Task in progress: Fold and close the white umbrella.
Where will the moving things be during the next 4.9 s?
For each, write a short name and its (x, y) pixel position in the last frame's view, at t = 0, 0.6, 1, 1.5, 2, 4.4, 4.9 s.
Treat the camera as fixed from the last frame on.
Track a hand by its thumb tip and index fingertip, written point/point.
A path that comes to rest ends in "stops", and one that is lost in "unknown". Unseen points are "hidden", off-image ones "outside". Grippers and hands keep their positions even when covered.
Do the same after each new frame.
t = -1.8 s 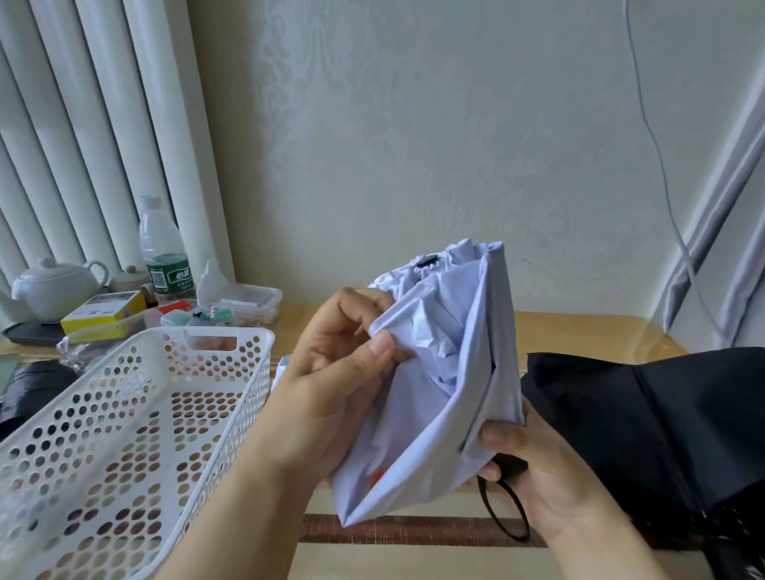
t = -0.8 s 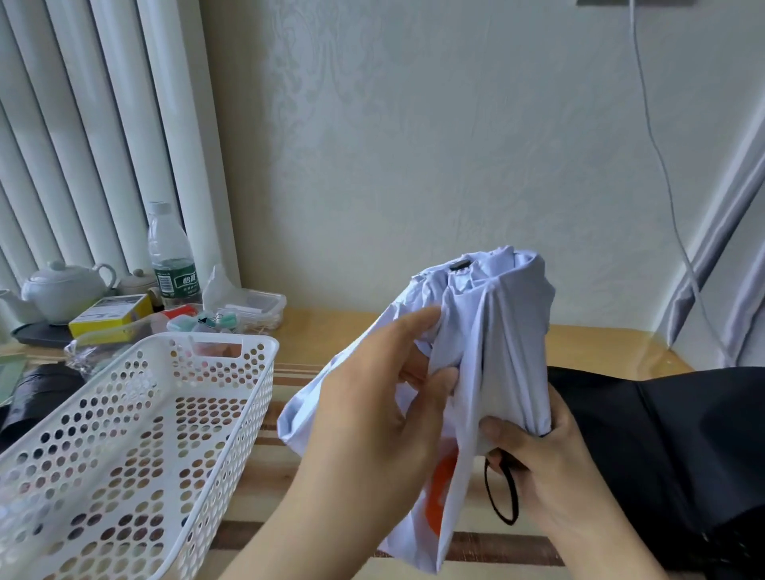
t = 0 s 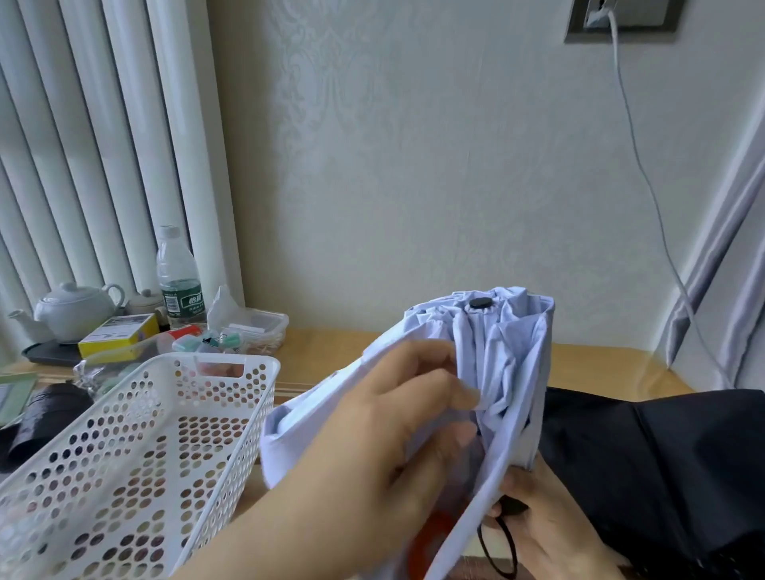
white folding umbrella: (478, 407) (466, 432) (475, 413) (469, 396) (472, 392) hidden (472, 435)
left hand: (467, 418)/(481, 414) (450, 356)/(439, 380) (465, 357)/(438, 326) (483, 441)/(491, 445) (488, 472)/(477, 483) unknown
right hand: (521, 534)/(474, 468) (516, 508)/(488, 462) (507, 486)/(473, 434) (496, 475)/(462, 418) (532, 467)/(477, 418) unknown

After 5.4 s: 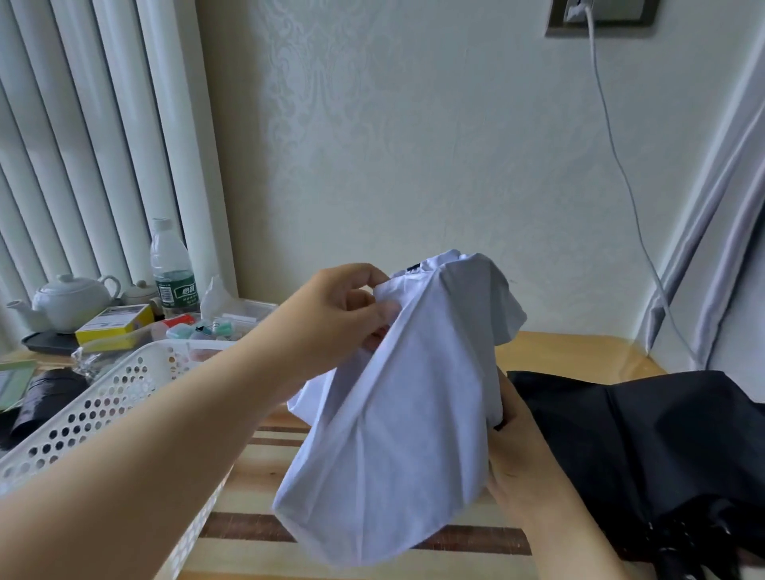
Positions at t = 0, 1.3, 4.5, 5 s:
white folding umbrella: (412, 395) (420, 402) (417, 414) (421, 403)
left hand: (404, 297)/(402, 312) (405, 343)/(382, 360) (387, 332)/(383, 299) (418, 332)/(384, 371)
right hand: (447, 412)/(444, 360) (449, 457)/(449, 371) (419, 422)/(428, 405) unknown

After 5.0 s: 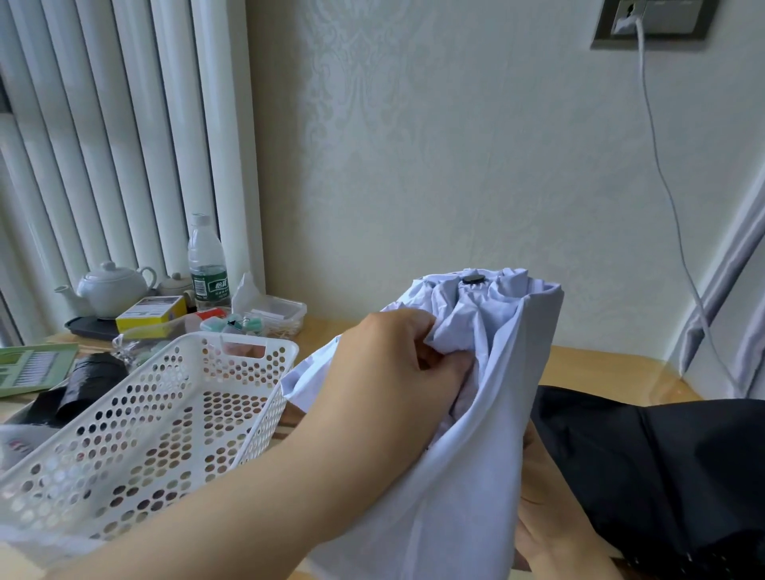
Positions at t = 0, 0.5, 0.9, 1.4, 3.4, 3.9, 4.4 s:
white folding umbrella: (466, 413) (456, 407) (448, 414) (445, 418) (490, 417) (447, 401) (476, 385)
left hand: (464, 341)/(431, 378) (430, 354)/(423, 356) (445, 339)/(404, 360) (399, 306)/(382, 335) (382, 370)/(393, 387) (415, 273)/(464, 325) (417, 442)/(421, 432)

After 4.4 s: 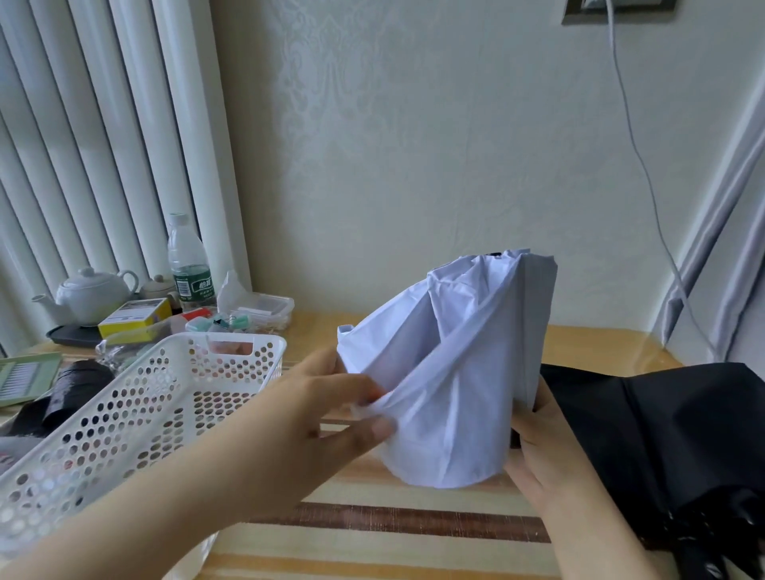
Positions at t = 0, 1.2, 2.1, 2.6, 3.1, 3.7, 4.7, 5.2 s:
white folding umbrella: (457, 365) (463, 353) (443, 346) (410, 372) (391, 387) (387, 392) (391, 407) (372, 407)
left hand: (398, 424)/(404, 414) (373, 467)/(355, 382) (350, 380)/(296, 340) (421, 450)/(396, 372) (379, 362)/(352, 333) (354, 353)/(371, 323) (378, 375)/(406, 336) (375, 369)/(365, 351)
right hand: (495, 424)/(478, 372) (476, 390)/(498, 361) (461, 398)/(470, 361) (406, 419)/(408, 377) (425, 428)/(434, 359) (430, 440)/(428, 375) (444, 456)/(429, 390) (418, 441)/(416, 351)

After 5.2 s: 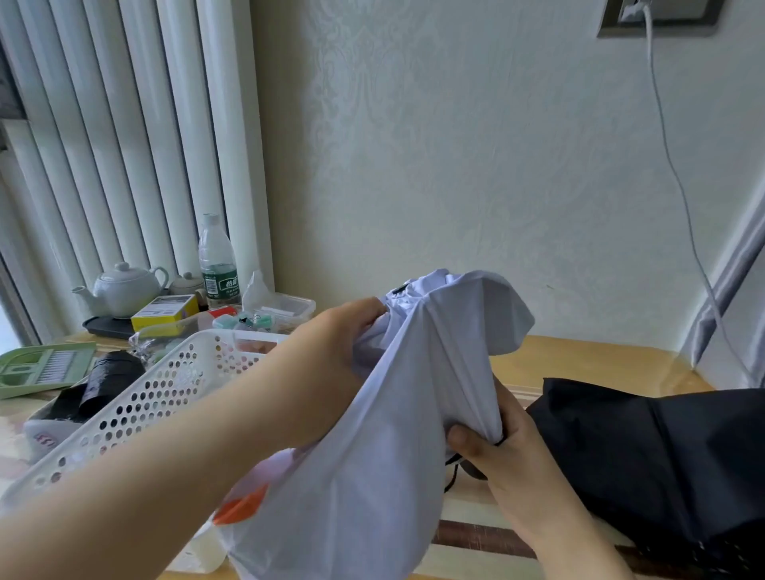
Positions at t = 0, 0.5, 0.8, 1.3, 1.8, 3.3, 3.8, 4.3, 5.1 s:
white folding umbrella: (400, 413) (405, 404) (411, 411) (420, 408) (456, 408) (424, 398) (422, 405) (419, 402) (396, 396)
left hand: (407, 375)/(396, 357) (395, 380)/(436, 325) (446, 338)/(386, 344) (404, 327)/(385, 327) (389, 336)/(413, 323) (389, 328)/(383, 316) (397, 331)/(372, 349) (366, 356)/(373, 359) (378, 304)/(382, 323)
right hand: (447, 449)/(442, 359) (449, 462)/(442, 378) (457, 441)/(449, 371) (481, 400)/(455, 371) (482, 393)/(483, 382) (496, 408)/(472, 363) (494, 415)/(471, 366) (501, 422)/(470, 371) (430, 446)/(438, 388)

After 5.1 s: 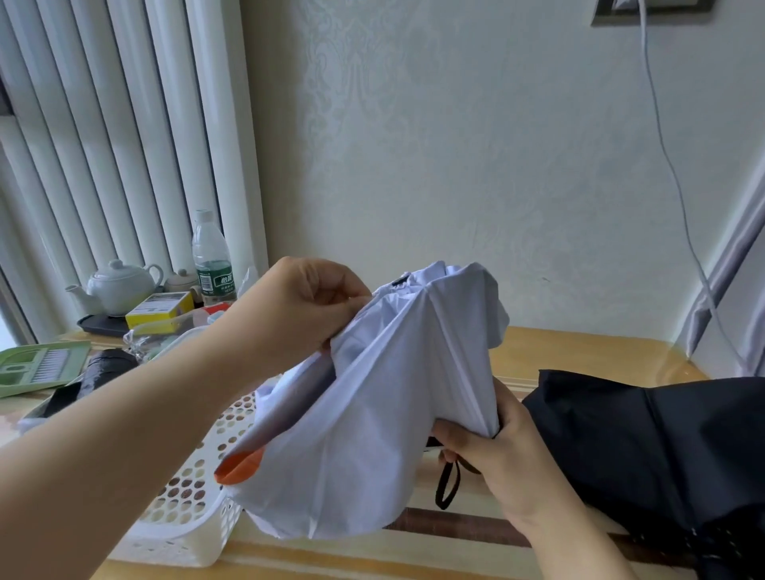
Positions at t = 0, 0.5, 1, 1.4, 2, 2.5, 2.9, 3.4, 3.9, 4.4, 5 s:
white folding umbrella: (388, 389) (417, 365) (397, 376) (420, 376) (401, 384) (361, 409) (417, 355) (463, 347) (483, 347) (467, 364) (505, 380)
left hand: (370, 297)/(373, 316) (320, 489)/(314, 383) (357, 302)/(407, 295) (446, 281)/(462, 287) (414, 390)/(424, 351) (393, 328)/(374, 340) (353, 356)/(332, 341) (325, 402)/(339, 378) (381, 449)/(384, 367) (342, 362)/(342, 352) (400, 458)/(424, 476)
right hand: (423, 438)/(431, 380) (450, 411)/(460, 375) (413, 441)/(408, 370) (392, 423)/(409, 414) (396, 434)/(412, 436) (390, 430)/(401, 355) (464, 399)/(466, 337) (514, 396)/(510, 358) (539, 391)/(545, 364) (532, 437)/(499, 381) (506, 400)/(526, 376)

